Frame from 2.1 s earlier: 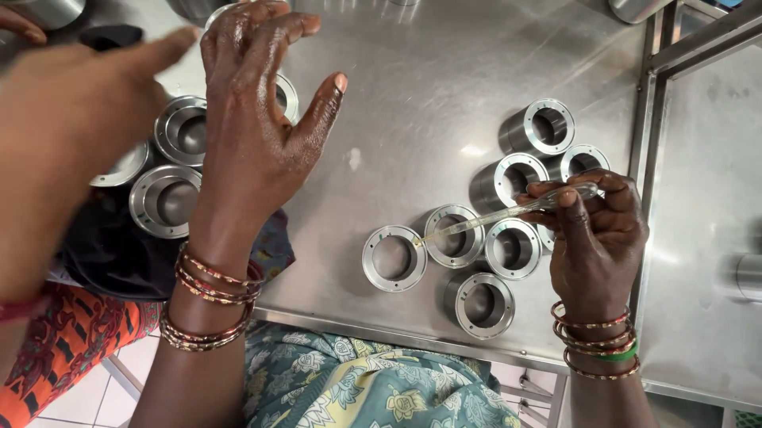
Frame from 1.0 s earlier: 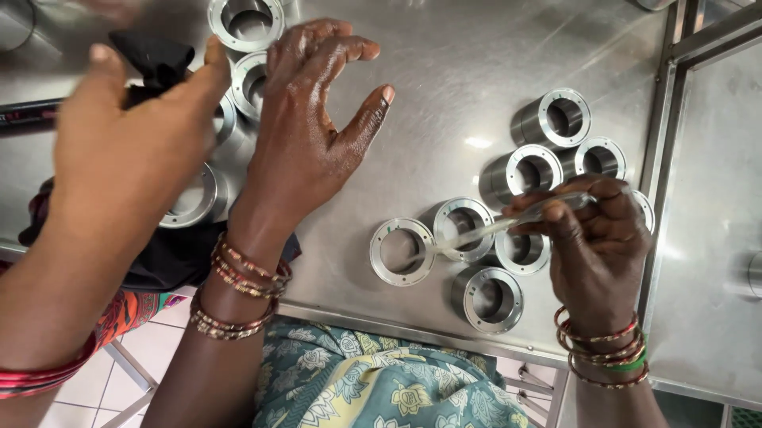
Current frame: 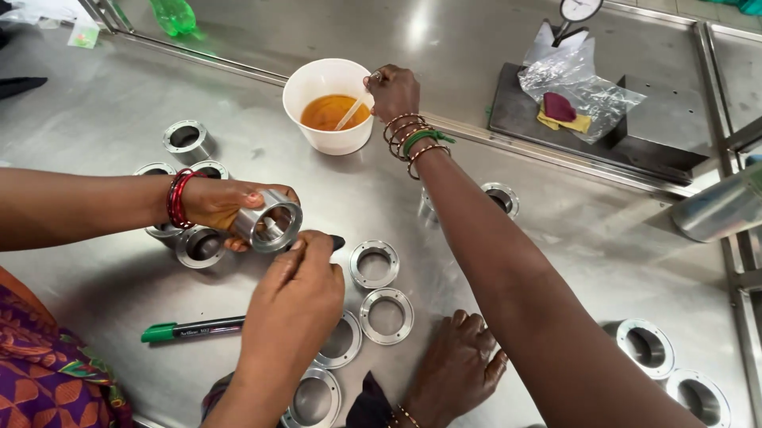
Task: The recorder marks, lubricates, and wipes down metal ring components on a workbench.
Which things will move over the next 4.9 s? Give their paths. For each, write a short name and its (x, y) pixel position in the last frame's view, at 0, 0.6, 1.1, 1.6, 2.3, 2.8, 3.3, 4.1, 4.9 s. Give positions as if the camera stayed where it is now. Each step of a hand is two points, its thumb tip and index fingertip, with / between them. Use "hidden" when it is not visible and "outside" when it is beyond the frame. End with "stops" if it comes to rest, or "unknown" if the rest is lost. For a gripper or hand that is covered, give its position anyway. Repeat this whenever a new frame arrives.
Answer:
plastic dropper pipette: (354, 109) (363, 106) (530, 218) outside outside outside outside outside outside
left hand: (504, 354)/(492, 344) (508, 351)/(497, 338) (499, 320)/(486, 304) (493, 320)/(484, 315) (489, 319)/(479, 319) (494, 321)/(486, 323) (488, 321)/(481, 326) (407, 407)/(402, 408) (438, 427)/(432, 426)
right hand: (365, 77)/(369, 85) (386, 72)/(390, 82) (648, 212)/(646, 221) outside outside/(647, 426) outside outside outside outside

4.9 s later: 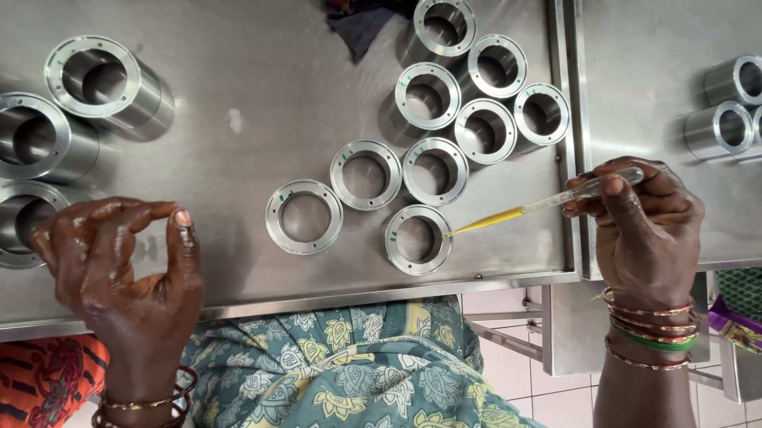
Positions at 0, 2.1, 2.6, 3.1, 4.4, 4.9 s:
plastic dropper pipette: (544, 203) (557, 186) (553, 161) (578, 161) (564, 123) (544, 113)
steel ring: (435, 171) (435, 171) (435, 171) (435, 171) (457, 187) (394, 206)
left hand: (182, 217)/(172, 218) (248, 31)/outside unknown
right hand: (615, 179)/(603, 178) (639, 163)/(623, 162) (627, 146)/(611, 144) (658, 147)/(643, 145) (644, 109)/(631, 107) (622, 95)/(607, 91)

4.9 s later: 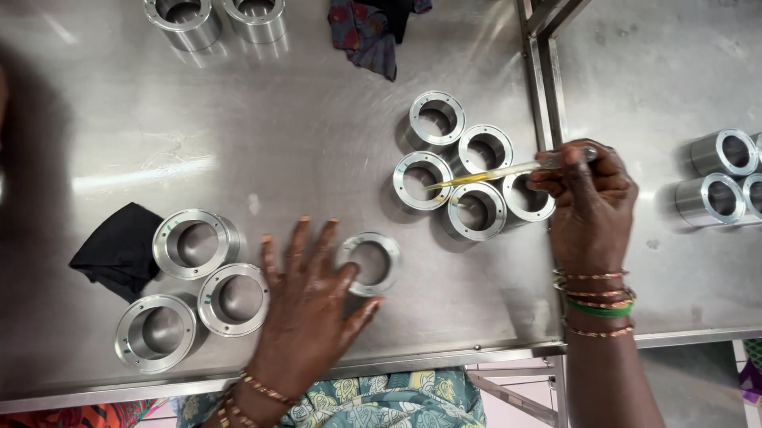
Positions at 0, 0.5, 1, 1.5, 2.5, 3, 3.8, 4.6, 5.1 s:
plastic dropper pipette: (512, 170) (522, 146) (515, 125) (499, 105) (535, 134) (551, 160) (606, 170) (557, 189) (563, 223)
steel ring: (368, 264) (281, 248) (281, 272) stops
steel ring: (421, 181) (421, 181) (416, 192) (333, 201) (284, 193) (284, 193) (280, 194) stops
left hand: (380, 305)/(359, 272) (316, 280)/(281, 255) (430, 254)/(410, 209) (356, 236)/(326, 208) (308, 228)/(274, 215) (308, 229)/(272, 218) (303, 231)/(265, 220) stops
right hand: (576, 152)/(566, 148) (582, 131)/(573, 127) (576, 105)/(567, 103) (560, 84)/(552, 82) (598, 114)/(592, 111) (621, 140)/(612, 137) (677, 156)/(666, 151) (624, 173)/(612, 166) (630, 204)/(618, 194)

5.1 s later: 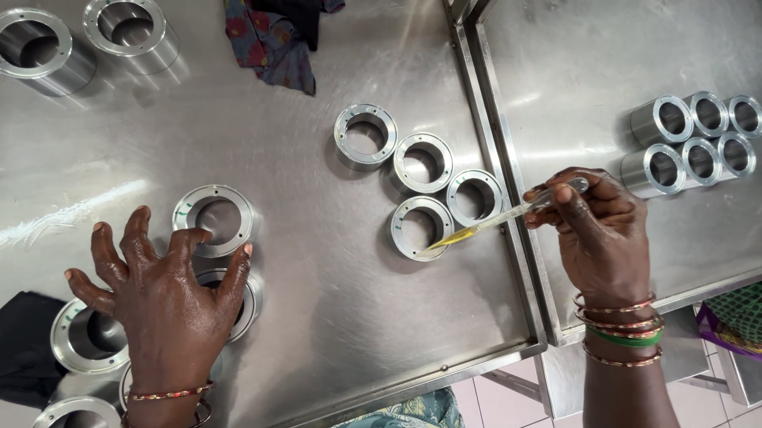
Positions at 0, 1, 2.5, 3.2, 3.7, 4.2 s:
plastic dropper pipette: (508, 215) (545, 179) (535, 157) (473, 206) (343, 123) outside
left hand: (247, 255)/(204, 251) (247, 258)/(204, 254) (243, 257)/(199, 254) (71, 302)/outside outside outside
right hand: (567, 190)/(556, 181) (619, 162)/(606, 161) (604, 143)/(596, 139) (531, 184)/(523, 188) (380, 94)/(373, 94) outside

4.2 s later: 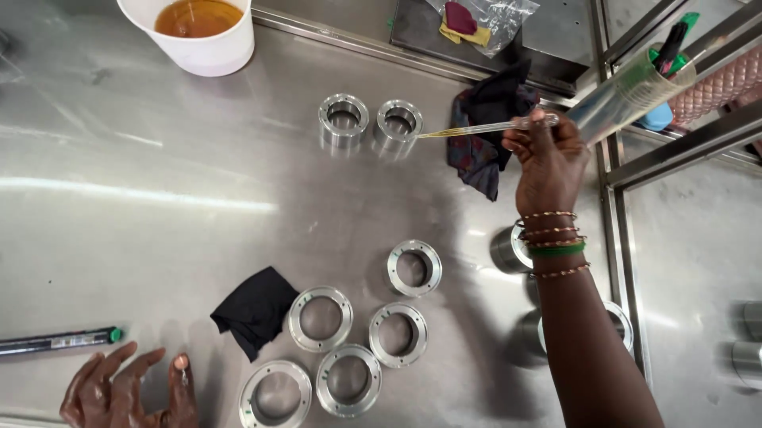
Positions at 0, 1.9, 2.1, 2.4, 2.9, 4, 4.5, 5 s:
plastic dropper pipette: (488, 127) (498, 98) (482, 88) (447, 122) (460, 122) stops
small black cloth: (255, 309) (255, 309) (255, 309) (255, 309) (234, 281) outside (395, 177) (291, 274)
wide steel ring: (275, 396) (275, 396) (275, 396) (275, 396) (275, 396) hidden (335, 384) (222, 390)
right hand: (542, 112)/(538, 116) (539, 77)/(535, 83) (518, 86)/(523, 90) (439, 153)/(441, 144) (265, 288)/(256, 265) outside (404, 148)/(387, 148) (293, 270)/(277, 262)

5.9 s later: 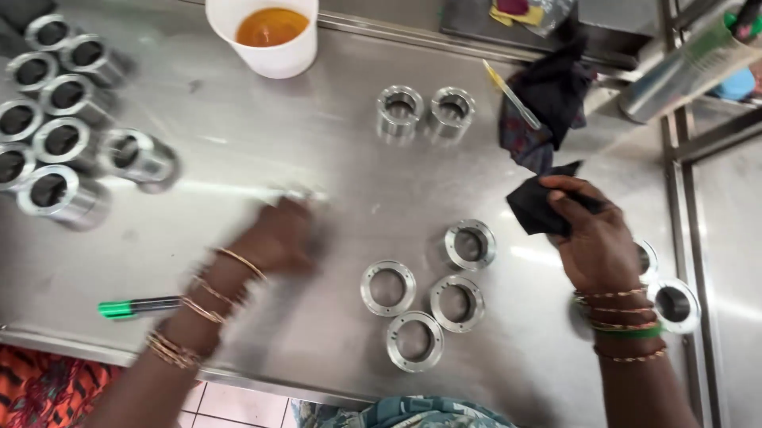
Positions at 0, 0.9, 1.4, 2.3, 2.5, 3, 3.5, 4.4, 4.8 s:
small black cloth: (543, 203) (375, 250) (559, 206) (466, 195) (517, 205) (462, 202) (409, 231) (447, 262) (451, 238)
steel ring: (388, 288) (339, 252) (132, 185) stops
steel ring: (457, 303) (457, 303) (457, 303) (457, 303) (457, 303) (457, 303) (457, 303) (425, 265) (367, 234)
steel ring: (470, 245) (470, 245) (462, 236) (313, 179) (164, 75) stops
steel ring: (399, 111) (399, 111) (399, 111) (399, 111) (399, 111) (404, 166) (374, 225) (148, 132) (148, 132)
left hand: (311, 257)/(312, 202) (355, 274)/(328, 224) (464, 266)/(449, 203) (331, 195)/(310, 152) (305, 136)/(289, 80) (408, 191)/(414, 142) (393, 226)/(368, 199) (415, 275)/(424, 250) (382, 250)/(363, 203)
right hand: (555, 191)/(548, 179) (387, 224)/(372, 216) (573, 187)/(566, 171) (477, 178)/(464, 168) (531, 188)/(516, 174) (472, 186)/(461, 170) (410, 204)/(391, 197) (439, 231)/(414, 221) (470, 218)/(452, 204)

